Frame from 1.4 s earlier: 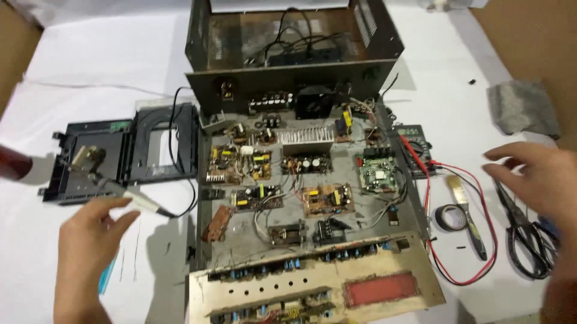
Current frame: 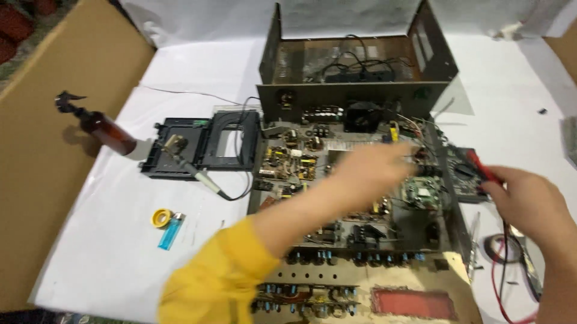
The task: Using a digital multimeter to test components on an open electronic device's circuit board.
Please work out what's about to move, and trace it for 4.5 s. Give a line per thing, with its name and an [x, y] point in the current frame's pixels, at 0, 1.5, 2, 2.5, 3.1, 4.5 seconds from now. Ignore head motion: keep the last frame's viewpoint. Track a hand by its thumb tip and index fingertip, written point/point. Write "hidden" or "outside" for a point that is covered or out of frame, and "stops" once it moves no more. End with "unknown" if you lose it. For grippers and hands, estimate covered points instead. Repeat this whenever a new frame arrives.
red multimeter probe: [481, 168] [488, 189] [462, 182] [423, 168] [417, 170] [413, 176]
black multimeter probe: hidden [483, 196] [466, 190] [476, 183] [476, 184] [444, 193]
left hand: [412, 164]/[412, 158] [466, 190]/[468, 190] [446, 184]/[445, 185] [420, 172]/[422, 172] [419, 175]/[417, 171] [414, 187]/[414, 181]
right hand: [489, 183]/[482, 171] [480, 196]/[499, 172] [461, 189]/[461, 183] [475, 182]/[480, 181] [460, 179]/[466, 177] [437, 195]/[434, 192]

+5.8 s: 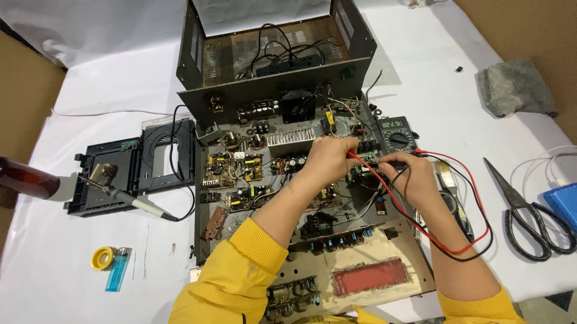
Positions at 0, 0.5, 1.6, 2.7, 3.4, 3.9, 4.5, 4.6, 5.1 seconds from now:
red multimeter probe: [349, 153] [344, 153] [344, 152] [343, 150] [343, 149] [344, 151] [354, 153] [354, 152] [361, 150]
black multimeter probe: [389, 163] [385, 164] [384, 163] [381, 160] [381, 161] [378, 162] [403, 156] stops
left hand: [357, 164]/[355, 159] [352, 164]/[348, 160] [352, 163]/[347, 160] [349, 158]/[348, 155] [347, 157]/[347, 155] [349, 159]/[347, 158] [362, 160]/[357, 157] [362, 159]/[358, 155] [368, 159]/[364, 155]
right hand: [379, 168]/[379, 164] [380, 170]/[380, 165] [380, 167]/[379, 162] [383, 161]/[380, 158] [380, 164]/[377, 159] [376, 165]/[373, 160] [403, 156]/[402, 154] [400, 157]/[399, 154] [397, 159]/[395, 157]

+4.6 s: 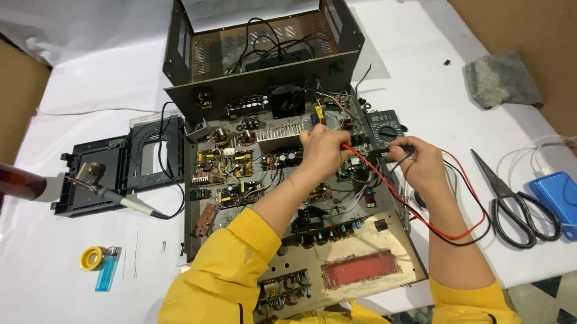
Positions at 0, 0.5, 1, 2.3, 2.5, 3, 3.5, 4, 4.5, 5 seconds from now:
red multimeter probe: [343, 146] [351, 143] [353, 146] [358, 149] [355, 141] [350, 140] [350, 142] [349, 141] [345, 135] [349, 142]
left hand: [352, 152]/[348, 149] [358, 152]/[354, 148] [359, 153]/[356, 151] [363, 154]/[361, 152] [361, 148]/[358, 146] [354, 145]/[352, 146] [355, 147]/[352, 146] [352, 146]/[350, 147] [347, 142]/[348, 141] [348, 146]/[349, 144]

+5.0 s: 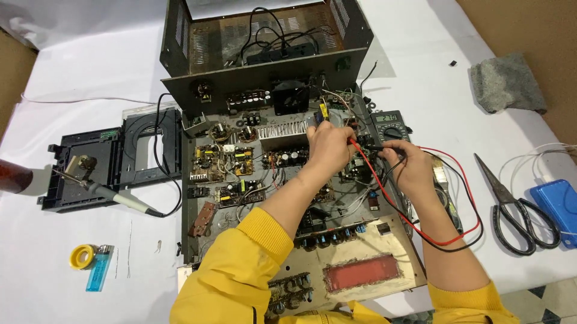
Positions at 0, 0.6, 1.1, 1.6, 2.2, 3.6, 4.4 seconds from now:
red multimeter probe: [352, 141] [355, 142] [356, 144] [349, 136] [346, 141] [340, 137] [338, 139]
black multimeter probe: [388, 148] [389, 148] [384, 149] [385, 150] [377, 149] [377, 149] [369, 151]
left hand: [351, 146]/[352, 143] [356, 145]/[356, 143] [361, 145]/[357, 141] [350, 141]/[350, 140] [345, 143]/[347, 143] [342, 143]/[340, 142] [338, 145]/[340, 143]
right hand: [384, 149]/[382, 146] [386, 147]/[385, 145] [386, 151]/[383, 147] [384, 149]/[380, 147] [375, 150]/[372, 146] [374, 149]/[370, 147] [368, 153]/[365, 149]

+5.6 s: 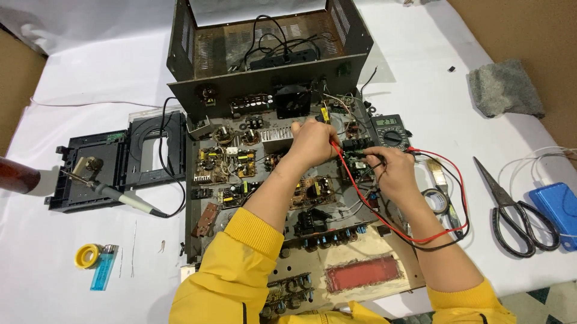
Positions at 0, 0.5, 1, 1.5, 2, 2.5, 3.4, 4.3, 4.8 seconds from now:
red multimeter probe: [334, 142] [333, 142] [330, 142] [336, 144] [328, 135] [338, 144] [359, 116] [347, 122] [348, 122]
black multimeter probe: [366, 155] [369, 154] [373, 155] [371, 154] [369, 152] [401, 150] [403, 130] [381, 120] [378, 122]
left hand: [337, 149]/[337, 147] [335, 150]/[337, 149] [334, 150]/[335, 149] [338, 153]/[337, 151] [331, 145]/[333, 142] [340, 154]/[337, 153] [358, 121]/[357, 121] [348, 126]/[348, 123] [350, 126]/[348, 122]
right hand: [369, 153]/[365, 150] [371, 151]/[367, 150] [373, 153]/[368, 152] [369, 154]/[365, 154] [372, 152]/[366, 150] [395, 143]/[387, 152] [388, 131]/[395, 125] [377, 116]/[376, 117] [373, 119]/[373, 119]

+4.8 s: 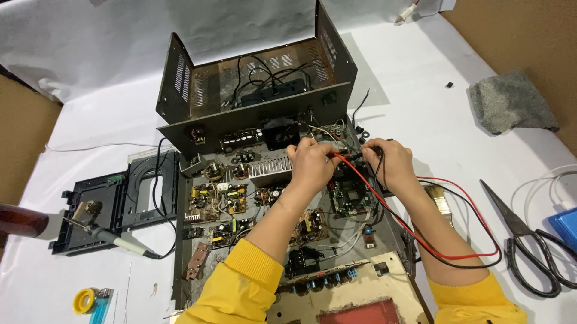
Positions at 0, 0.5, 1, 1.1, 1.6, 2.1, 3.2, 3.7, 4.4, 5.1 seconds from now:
red multimeter probe: [335, 155] [339, 157] [341, 157] [340, 156] [343, 158] [344, 159] [344, 159] [346, 159] [347, 158] [342, 154]
black multimeter probe: [367, 152] [415, 147] [401, 158] hidden hidden hidden hidden hidden [460, 139] [370, 150]
left hand: [338, 158]/[336, 154] [342, 160]/[339, 157] [341, 159]/[340, 156] [341, 160]/[340, 157] [343, 162]/[341, 160] [345, 162]/[342, 160] [345, 162]/[343, 162] [346, 161]/[342, 161] [350, 163]/[345, 162] [340, 158]/[339, 154]
right hand: [362, 150]/[362, 149] [411, 120]/[404, 138] [392, 162]/[397, 160] [388, 166]/[394, 162] [389, 169]/[396, 162] [388, 168]/[397, 162] [389, 168]/[385, 164] [388, 168]/[383, 162] [444, 123]/[428, 123] [366, 151]/[366, 145]

